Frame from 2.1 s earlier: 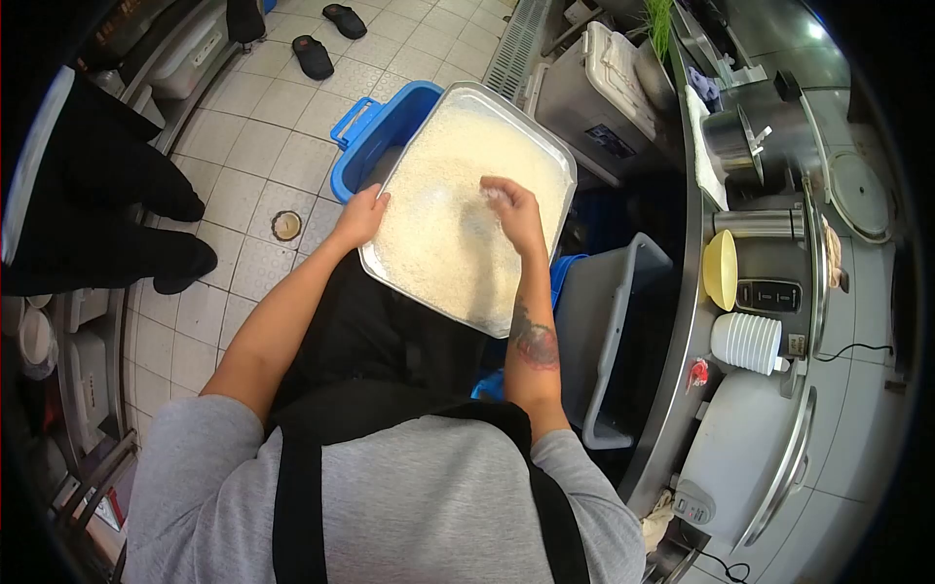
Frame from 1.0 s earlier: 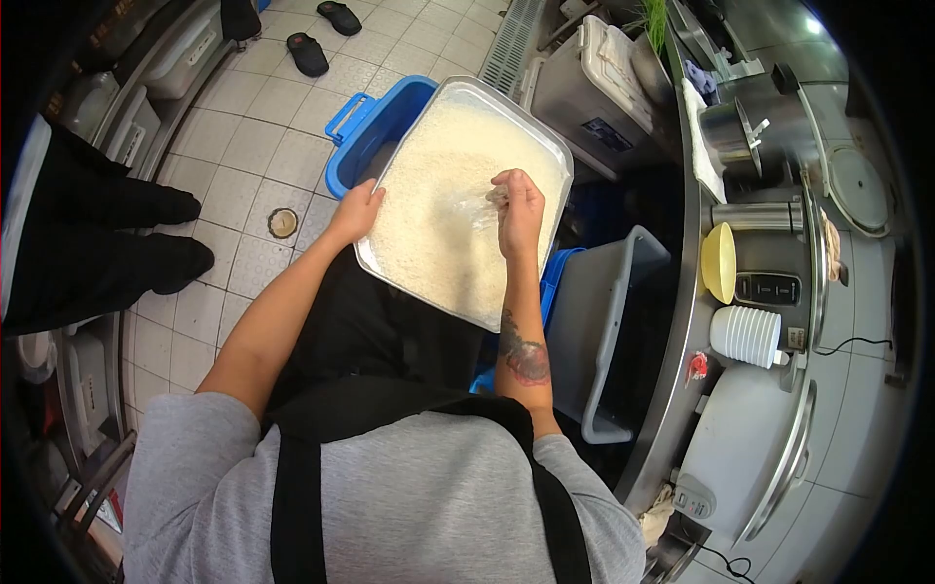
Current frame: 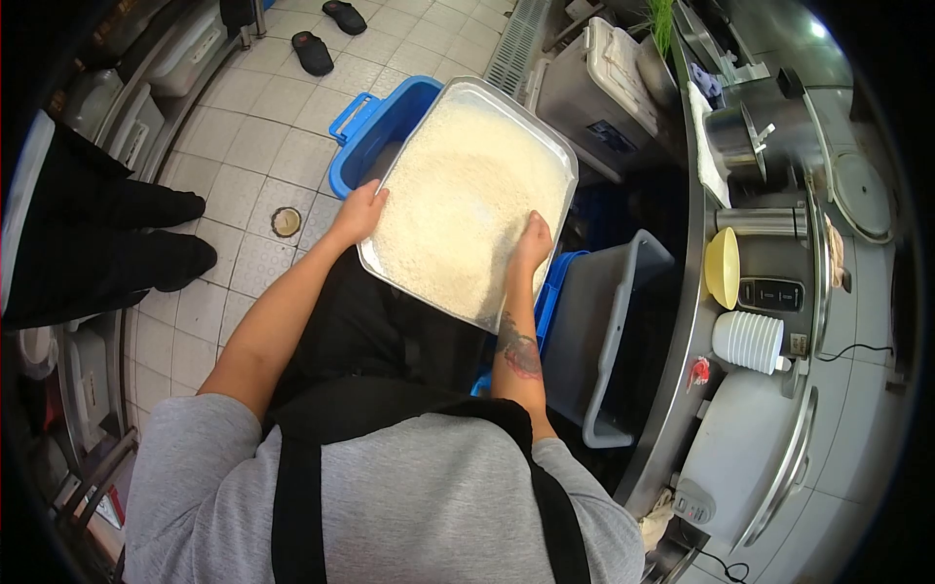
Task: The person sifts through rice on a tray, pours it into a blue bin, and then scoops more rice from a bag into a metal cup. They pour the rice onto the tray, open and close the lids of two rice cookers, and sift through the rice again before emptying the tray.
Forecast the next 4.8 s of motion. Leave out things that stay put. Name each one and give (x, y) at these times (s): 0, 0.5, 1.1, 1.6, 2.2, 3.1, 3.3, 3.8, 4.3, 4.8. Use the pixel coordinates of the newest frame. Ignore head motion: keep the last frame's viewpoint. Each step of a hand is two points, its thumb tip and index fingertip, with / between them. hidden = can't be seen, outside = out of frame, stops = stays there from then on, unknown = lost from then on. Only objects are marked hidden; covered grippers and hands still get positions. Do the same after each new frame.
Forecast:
right hand: (535, 216)/(528, 211) (524, 191)/(519, 187) (544, 210)/(549, 207) (466, 224)/(481, 210) (529, 224)/(526, 194) (431, 215)/(426, 192) (471, 215)/(470, 196) (506, 238)/(505, 217) (493, 241)/(514, 216) (476, 265)/(497, 238)

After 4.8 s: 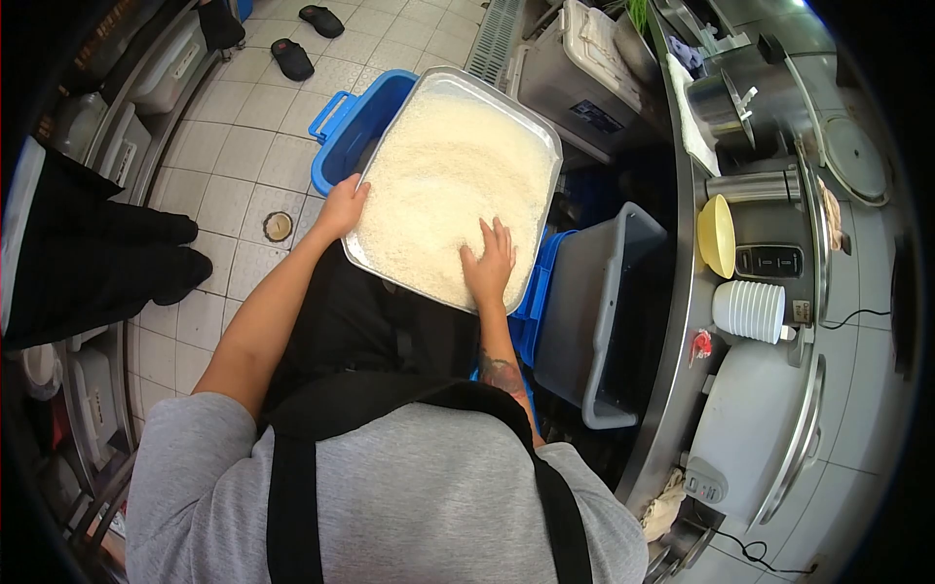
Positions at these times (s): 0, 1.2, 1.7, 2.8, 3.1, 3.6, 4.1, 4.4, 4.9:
right hand: (463, 251)/(482, 222) (470, 215)/(473, 214) (490, 210)/(480, 213) (478, 205)/(478, 206) (430, 158)/(442, 146) (431, 143)/(429, 137) (390, 186)/(393, 168) (464, 172)/(459, 154) (454, 195)/(466, 181)

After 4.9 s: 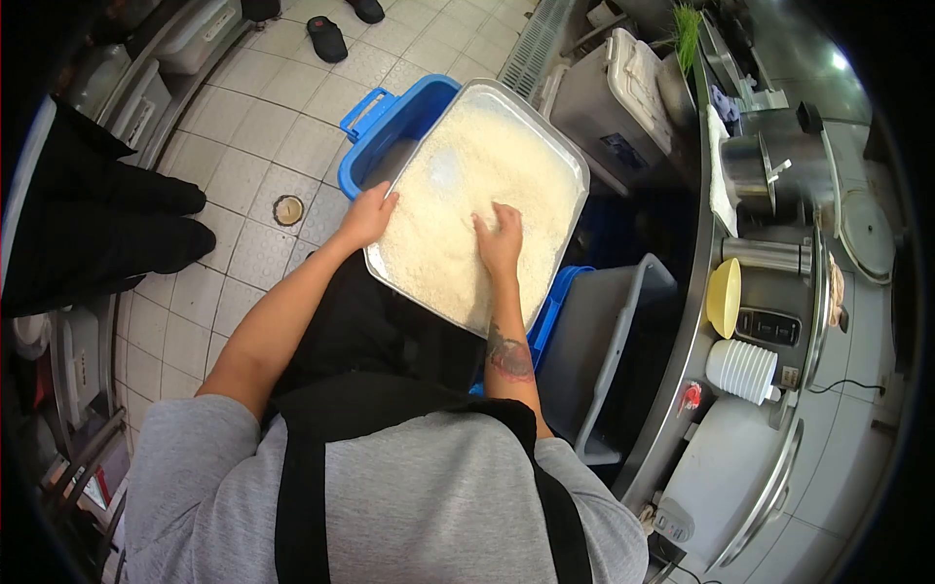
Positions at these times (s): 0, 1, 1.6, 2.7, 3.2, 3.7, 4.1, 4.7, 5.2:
right hand: (481, 217)/(495, 205) (500, 163)/(491, 150) (477, 190)/(471, 175) (539, 151)/(536, 136) (491, 191)/(490, 174) (537, 157)/(561, 156) (473, 129)/(490, 112) (556, 174)/(560, 156) (540, 210)/(527, 203)

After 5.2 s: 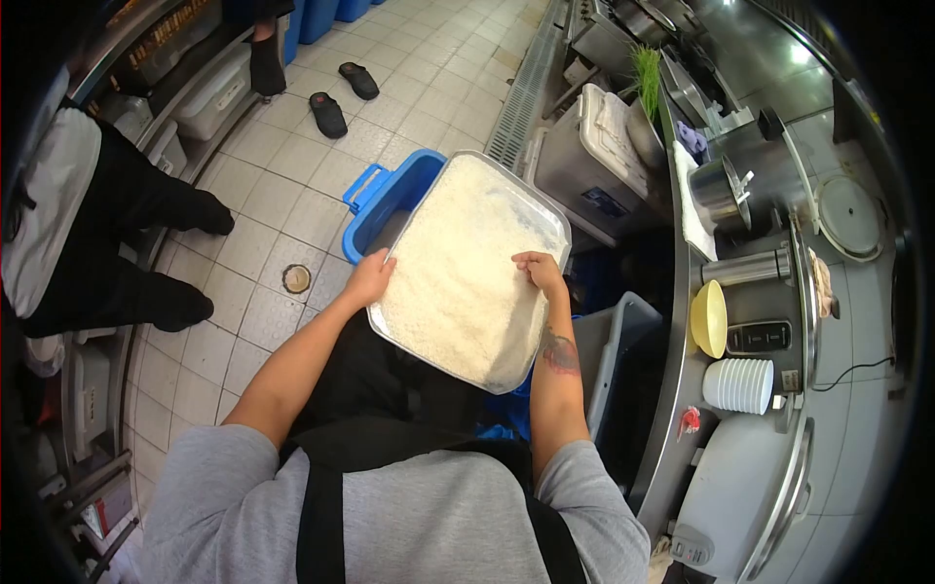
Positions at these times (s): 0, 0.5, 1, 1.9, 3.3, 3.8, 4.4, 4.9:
right hand: (525, 267)/(513, 262) (505, 231)/(493, 210) (476, 206)/(471, 189) (492, 238)/(485, 219) (499, 290)/(480, 276) (506, 287)/(495, 262) (502, 274)/(497, 246) (471, 253)/(477, 231)

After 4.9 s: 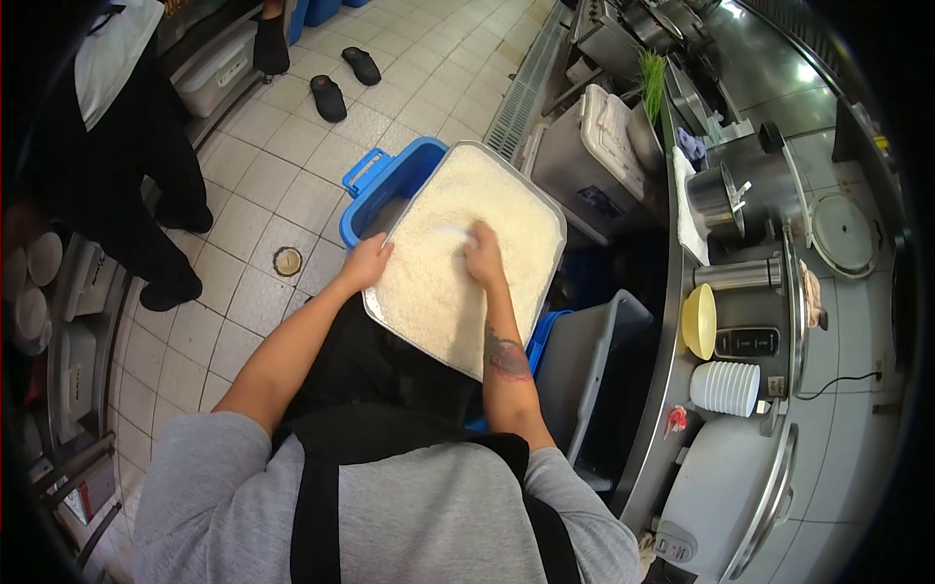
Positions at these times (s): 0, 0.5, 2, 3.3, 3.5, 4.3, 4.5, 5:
right hand: (467, 243)/(474, 221) (455, 306)/(445, 294) (463, 346)/(462, 341) (493, 318)/(524, 306) (482, 281)/(524, 280) (513, 252)/(529, 235) (506, 251)/(534, 244) (481, 287)/(485, 272)

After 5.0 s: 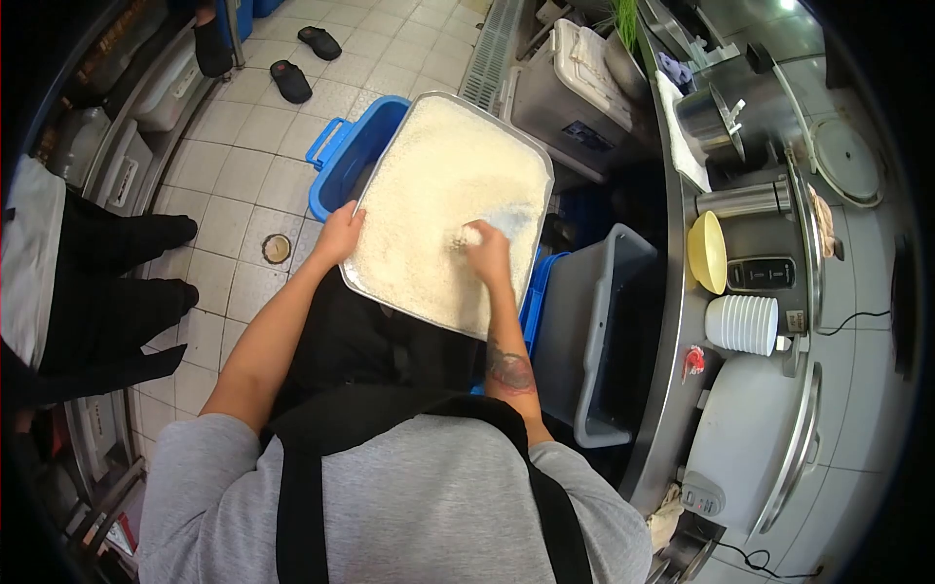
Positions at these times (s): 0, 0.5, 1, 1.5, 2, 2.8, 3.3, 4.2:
right hand: (465, 239)/(467, 223) (526, 271)/(544, 260) (472, 294)/(516, 284) (494, 247)/(535, 241) (464, 216)/(483, 199) (547, 204)/(522, 220) (460, 255)/(485, 217) (520, 204)/(515, 190)

